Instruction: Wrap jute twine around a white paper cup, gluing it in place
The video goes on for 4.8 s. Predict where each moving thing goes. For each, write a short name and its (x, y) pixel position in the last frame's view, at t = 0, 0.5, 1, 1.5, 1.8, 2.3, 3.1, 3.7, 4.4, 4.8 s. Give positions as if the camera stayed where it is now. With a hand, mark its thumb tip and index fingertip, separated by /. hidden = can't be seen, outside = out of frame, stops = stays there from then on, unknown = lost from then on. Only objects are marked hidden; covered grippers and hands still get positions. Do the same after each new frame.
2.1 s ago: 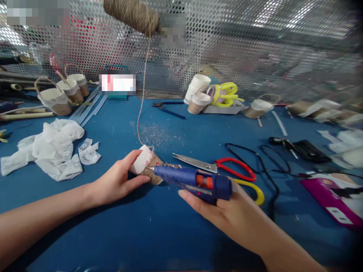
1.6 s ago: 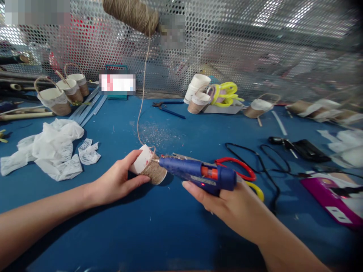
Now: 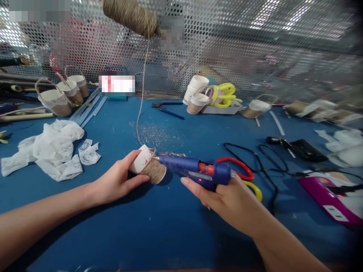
white paper cup wrapped in twine: (149, 165) (148, 165) (148, 165) (148, 167) (154, 174) (156, 181) (159, 186) (160, 186) (159, 181) (153, 162)
blue hot glue gun: (199, 169) (198, 157) (202, 131) (187, 133) (190, 135) stops
jute twine strand: (139, 117) (139, 117) (139, 117) (139, 117) (139, 117) (154, 122) (160, 124) (156, 123) (149, 123) (141, 114)
left hand: (148, 176)/(149, 158) (149, 175)/(148, 158) (147, 174)/(147, 157) (148, 177)/(148, 161) (150, 189)/(151, 174) (155, 192)/(155, 174) (156, 200)/(159, 185) (154, 201)/(158, 185) (152, 196)/(155, 178) (149, 180)/(147, 164)
right hand: (182, 182)/(194, 193) (187, 168)/(195, 180) (195, 133)/(197, 138) (186, 134)/(189, 134) (159, 142)/(149, 164) (175, 144)/(174, 151) (171, 150)/(170, 157) (167, 153)/(166, 161) (161, 154)/(157, 165) (159, 170)/(156, 152)

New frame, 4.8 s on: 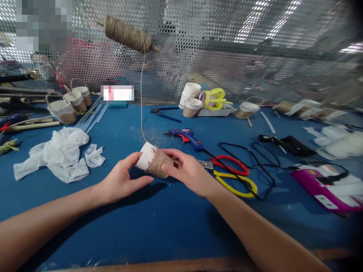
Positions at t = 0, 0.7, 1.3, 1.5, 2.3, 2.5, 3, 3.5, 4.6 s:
blue hot glue gun: (186, 136) (186, 136) (186, 136) (186, 136) (186, 136) (186, 136) (185, 136) (198, 145) (197, 166)
left hand: (152, 177)/(149, 163) (150, 170)/(153, 163) (149, 163)/(151, 165) (149, 162)/(150, 166) (151, 162)/(152, 167) (150, 169)/(155, 172) (149, 167)/(150, 178) (147, 165)/(143, 177) (148, 164)/(144, 175)
right hand: (160, 166)/(157, 152) (154, 179)/(154, 153) (153, 180)/(154, 157) (154, 181)/(154, 158) (153, 183)/(153, 160) (156, 181)/(155, 157) (187, 142)/(189, 141) (189, 156)/(188, 158) (186, 180)/(208, 199)

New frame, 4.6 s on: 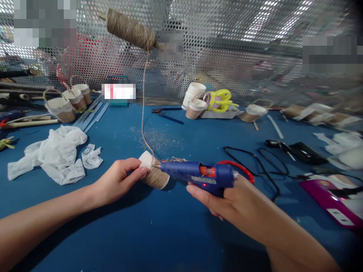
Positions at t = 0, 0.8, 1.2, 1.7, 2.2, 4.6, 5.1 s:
right hand: (188, 188)/(211, 211) (186, 191)/(200, 212) (186, 188)/(206, 210) (186, 188)/(195, 202) (187, 191)/(188, 193) (188, 192)/(191, 199) (190, 189)/(204, 207)

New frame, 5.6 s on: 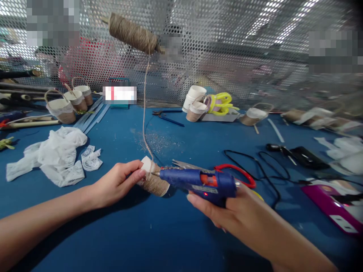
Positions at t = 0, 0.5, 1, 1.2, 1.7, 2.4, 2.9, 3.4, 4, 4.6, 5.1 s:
blue hot glue gun: (201, 183) (203, 184) (204, 186) (206, 181) (205, 177) (205, 181) (204, 185) (205, 182) (203, 176) (199, 192) (204, 177)
right hand: (189, 196)/(192, 203) (189, 198)/(202, 214) (190, 199)/(203, 214) (192, 197)/(208, 215) (192, 191)/(218, 214) (192, 194)/(213, 217) (189, 200)/(192, 207) (192, 197)/(204, 212) (189, 188)/(211, 209) (187, 205)/(184, 199) (191, 190)/(203, 205)

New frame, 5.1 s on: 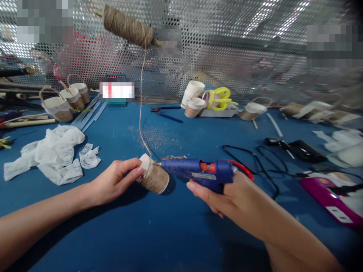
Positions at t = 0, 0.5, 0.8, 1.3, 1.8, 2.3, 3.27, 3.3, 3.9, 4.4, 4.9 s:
white paper cup wrapped in twine: (153, 175) (153, 174) (153, 175) (152, 175) (152, 175) (158, 188) (162, 193) (162, 193) (152, 174) (149, 163) (146, 164)
blue hot glue gun: (201, 172) (198, 155) (196, 131) (186, 137) stops
jute twine strand: (140, 122) (140, 122) (140, 122) (140, 122) (150, 123) (149, 123) (150, 125) (149, 125) (138, 124) (135, 120) (133, 120)
left hand: (143, 170)/(139, 181) (142, 170)/(136, 181) (143, 169)/(137, 182) (144, 172)/(138, 186) (143, 172)/(134, 184) (147, 183)/(138, 197) (147, 189)/(144, 202) (147, 189)/(144, 202) (141, 162)/(141, 178) (141, 162)/(146, 162) (141, 168)/(146, 161)
right hand: (189, 185)/(201, 199) (186, 167)/(194, 176) (190, 135)/(194, 145) (165, 136)/(167, 149) (160, 147)/(161, 153) (161, 151)/(166, 160) (153, 160)/(160, 169) (152, 161)/(160, 170) (166, 147)/(156, 157) (153, 175)/(153, 151) (149, 178)/(149, 156)

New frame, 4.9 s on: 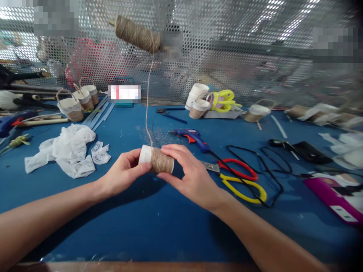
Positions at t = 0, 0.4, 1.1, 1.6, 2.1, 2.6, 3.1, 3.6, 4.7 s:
white paper cup wrapped in twine: (157, 160) (157, 159) (164, 151) (162, 152) (162, 154) (162, 153) (160, 155) (157, 165) (161, 182)
jute twine strand: (146, 119) (145, 119) (149, 115) (148, 116) (148, 116) (148, 114) (148, 115) (148, 121) (144, 128)
left hand: (153, 163)/(156, 157) (154, 161)/(157, 158) (142, 145)/(140, 150) (132, 138)/(131, 150) (141, 144)/(140, 147) (144, 147)/(140, 147) (141, 143)/(141, 151) (155, 170)/(153, 168) (160, 185)/(161, 162)
right hand: (159, 173)/(160, 152) (160, 172)/(161, 152) (166, 160)/(171, 143) (165, 161)/(169, 145) (165, 163)/(169, 145) (165, 163)/(170, 145) (163, 165)/(168, 147) (162, 166)/(158, 155) (157, 161)/(158, 154)

